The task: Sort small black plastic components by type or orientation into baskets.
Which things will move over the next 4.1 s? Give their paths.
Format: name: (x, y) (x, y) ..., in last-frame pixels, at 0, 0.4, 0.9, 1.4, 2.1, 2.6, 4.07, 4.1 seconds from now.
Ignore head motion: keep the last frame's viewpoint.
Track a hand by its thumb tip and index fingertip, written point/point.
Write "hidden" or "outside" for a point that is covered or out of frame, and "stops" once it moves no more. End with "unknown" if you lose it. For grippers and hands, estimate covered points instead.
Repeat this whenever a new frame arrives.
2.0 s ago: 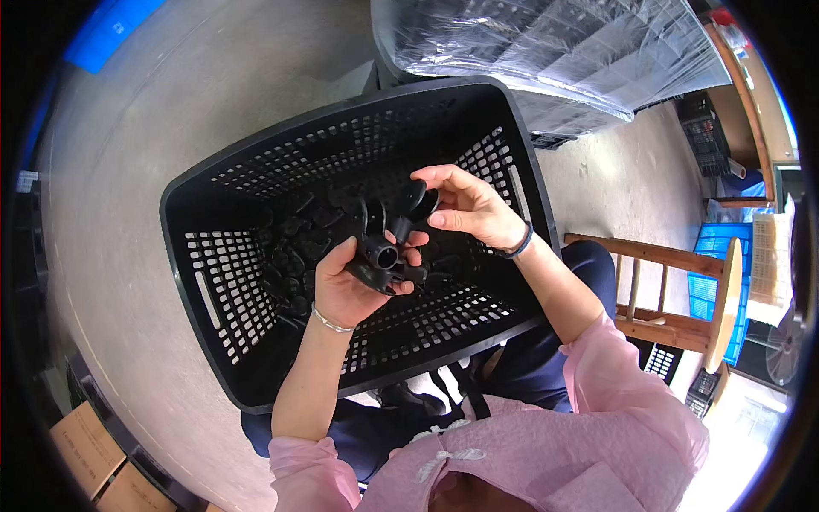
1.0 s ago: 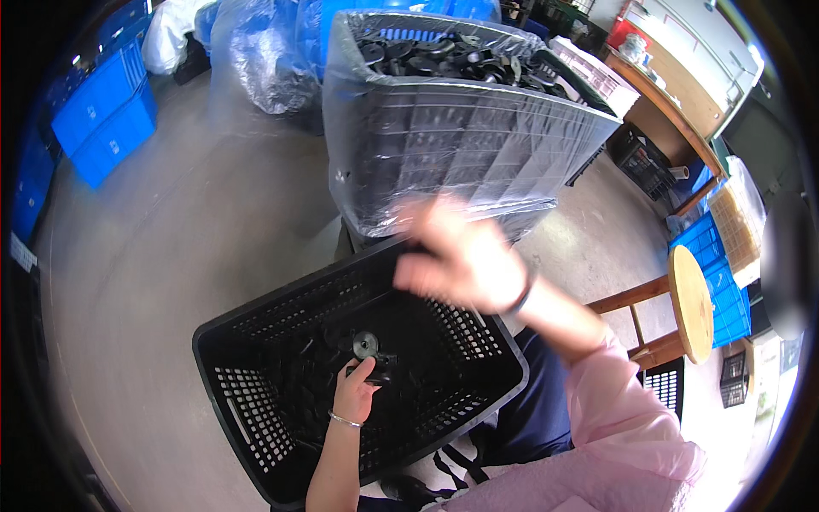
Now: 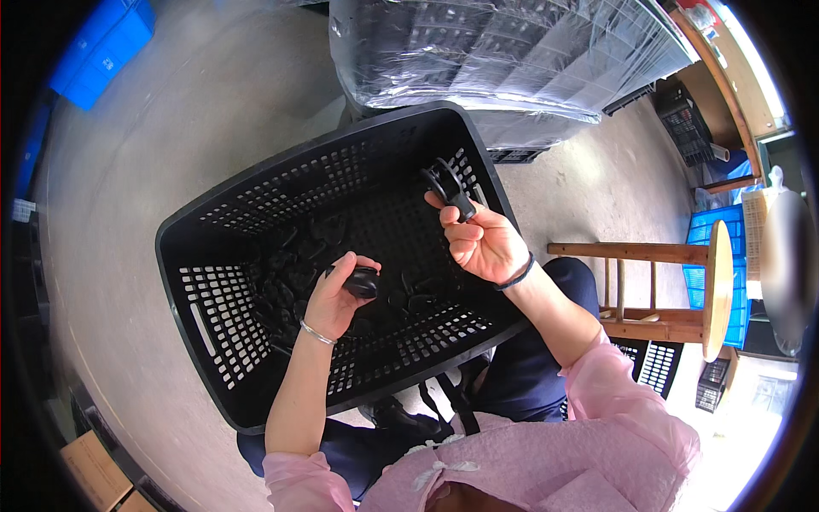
black plastic caster housing: (448, 188) (428, 198) (475, 145) hidden hidden hidden hidden hidden
black plastic caster housing: (360, 282) (364, 282) (368, 283) (366, 264) (402, 250) (387, 247) hidden hidden
black plastic caster housing: hidden hidden hidden (374, 283) (377, 295) (363, 289) (365, 258) (364, 254)
left hand: (346, 253)/(369, 266) (347, 253)/(370, 264) (349, 255)/(372, 265) (340, 234)/(380, 250) (369, 265)/(389, 268) (360, 258)/(374, 259) (377, 275)/(373, 253) (378, 270)/(373, 248)
right hand: (474, 195)/(430, 196) (442, 227)/(446, 196) (485, 170)/(505, 151) (385, 270)/(361, 221) (402, 264)/(390, 237) (402, 244)/(378, 232) outside outside

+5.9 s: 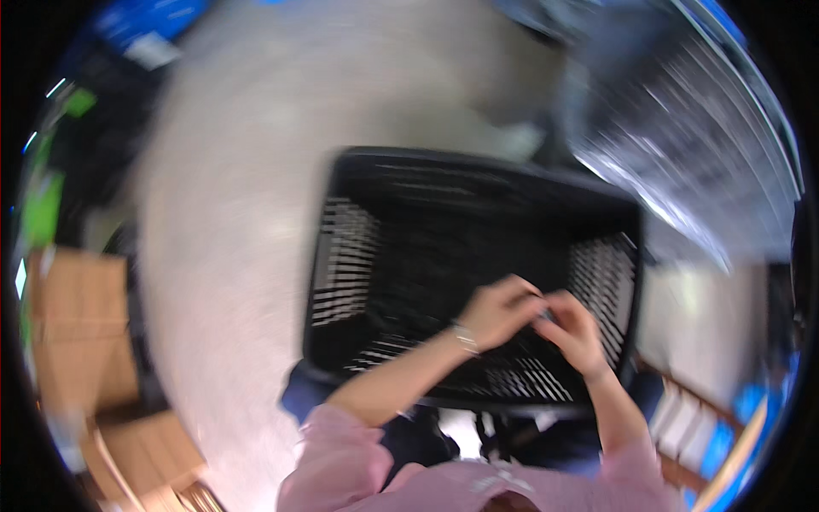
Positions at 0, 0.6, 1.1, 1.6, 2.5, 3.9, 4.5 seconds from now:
left hand: (538, 302)/(537, 294) (544, 310)/(552, 295) (567, 356)/(575, 348) (518, 375)/(525, 366) (521, 254)/(531, 254) (532, 299)/(543, 278) (535, 321)/(544, 287)
right hand: (541, 324)/(545, 305) (668, 144)/(668, 103) (426, 328)/(416, 296) (478, 327)/(461, 293) (512, 302)/(536, 241) (593, 277)/(564, 284) (571, 309)/(576, 263)

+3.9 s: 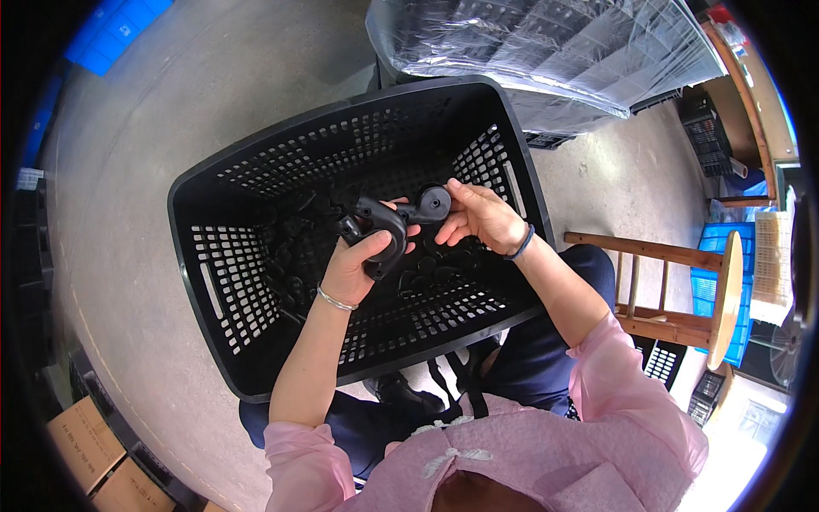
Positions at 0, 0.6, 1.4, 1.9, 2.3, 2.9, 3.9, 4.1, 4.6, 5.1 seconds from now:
black plastic caster housing: (427, 206) (424, 204) (428, 208) (446, 197) hidden hidden hidden hidden hidden hidden
black plastic caster housing: (384, 225) (388, 229) (382, 232) (392, 227) (390, 234) (442, 205) (445, 188) (430, 215) (413, 218) hidden
black plastic caster housing: hidden hidden hidden hidden hidden (385, 249) (382, 246) (378, 239) (373, 230) (394, 254)
left hand: (391, 233)/(398, 206) (404, 253)/(400, 214) (375, 238)/(402, 215) (382, 235)/(398, 205) (400, 244)/(406, 230) (399, 238)/(402, 210) (396, 240)/(400, 224) (401, 238)/(398, 211) (393, 229)/(397, 225) (387, 232)/(406, 230)
right hand: (456, 180)/(432, 201) (445, 222)/(429, 175) (440, 214)/(438, 196) (456, 209)/(469, 179) unknown

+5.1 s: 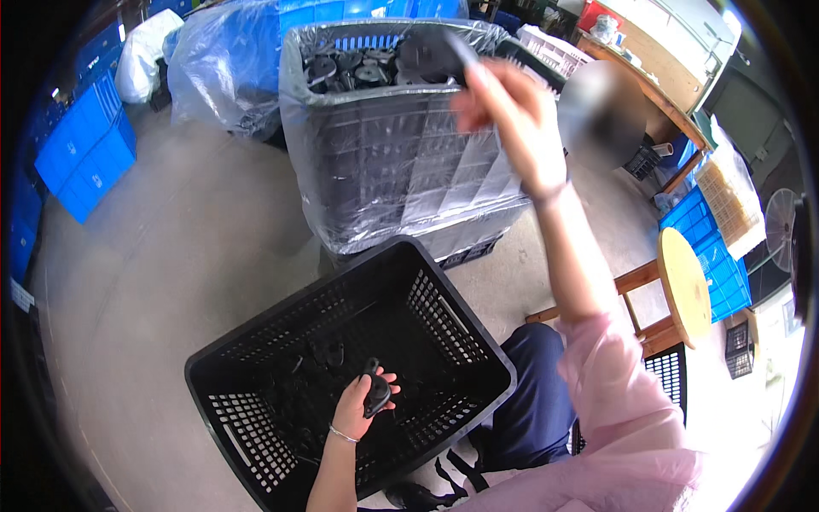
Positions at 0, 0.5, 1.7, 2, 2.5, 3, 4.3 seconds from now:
black plastic caster housing: (375, 390) (383, 395) (384, 326) (377, 348) (377, 349) (428, 189) hidden
black plastic caster housing: hidden hidden (360, 384) (364, 389) (363, 386) (366, 392) (363, 355)
left hand: (363, 376)/(379, 369) (373, 377)/(397, 382) (369, 381)/(361, 354) (360, 372)/(365, 357) (368, 380)/(365, 357) (365, 387)/(365, 372) (352, 364)/(349, 347)
right hand: (465, 102)/(468, 86) (400, 388)/(373, 371) (406, 322)/(396, 343) (397, 341)/(384, 334) (397, 342)/(383, 332) (446, 212)/(450, 177) (389, 353)/(372, 358)

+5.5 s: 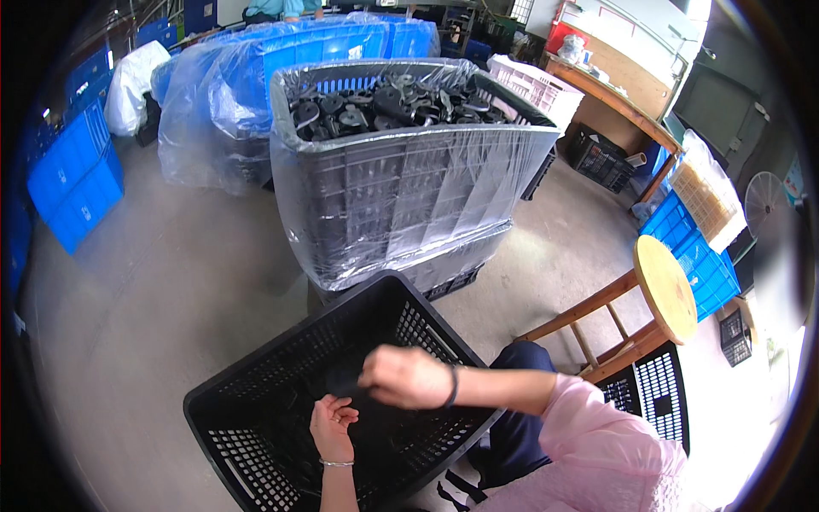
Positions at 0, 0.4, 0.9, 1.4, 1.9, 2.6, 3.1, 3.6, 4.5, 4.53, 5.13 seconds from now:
black plastic caster housing: hidden hidden hidden hidden (359, 404) (371, 406) (382, 399) (366, 395) (347, 413) (347, 414) (379, 439)
black plastic caster housing: hidden hidden hidden hidden (388, 396) (398, 408) (407, 407) (397, 405) (391, 393) (389, 391) (381, 399)
left hand: (318, 401)/(338, 396) (271, 405)/(292, 393) (263, 412)/(280, 399) (279, 402)/(295, 394) (349, 401)/(348, 390) (384, 410)/(366, 398) (361, 402)/(361, 392) (353, 402)/(357, 396) (355, 420)/(352, 402) (354, 419)/(351, 403) (370, 409)/(391, 407)
right hand: (381, 382)/(372, 371) (367, 245)/(350, 208) (405, 437)/(398, 411) (393, 460)/(379, 450) (375, 402)/(364, 390) (376, 400)/(369, 394) (383, 394)/(378, 396) (380, 377)/(371, 399) (387, 362)/(367, 378) (387, 363)/(366, 375) (382, 399)/(357, 374)

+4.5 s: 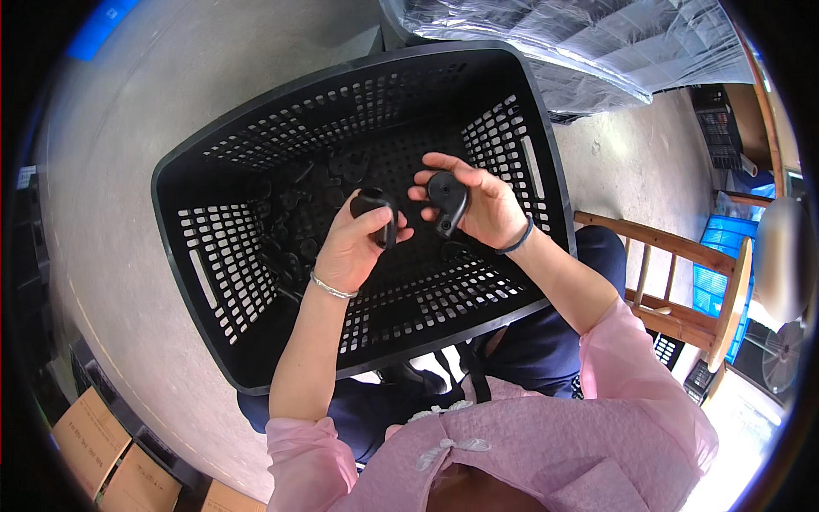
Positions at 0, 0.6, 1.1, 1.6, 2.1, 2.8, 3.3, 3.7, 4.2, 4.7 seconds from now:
black plastic caster housing: (376, 212) (404, 261) (394, 239) (431, 270) (384, 225) (397, 255) (391, 228) hidden hidden hidden
black plastic caster housing: (447, 200) (436, 209) (434, 224) (436, 205) (421, 200) (421, 192) hidden hidden hidden hidden
left hand: (384, 222)/(388, 198) (410, 214)/(436, 221) (401, 203)/(406, 204) (425, 217)/(458, 239) (409, 219)/(395, 198) (395, 201)/(419, 224) (351, 202)/(374, 179) (357, 185)/(387, 178) (267, 161)/(299, 149) (275, 175)/(298, 164)
right hand: (463, 161)/(423, 165) (439, 210)/(415, 159) (434, 188)/(412, 182) (450, 169)/(427, 165) (441, 180)/(417, 173) (435, 200)/(413, 179) (408, 250)/(396, 228) unknown

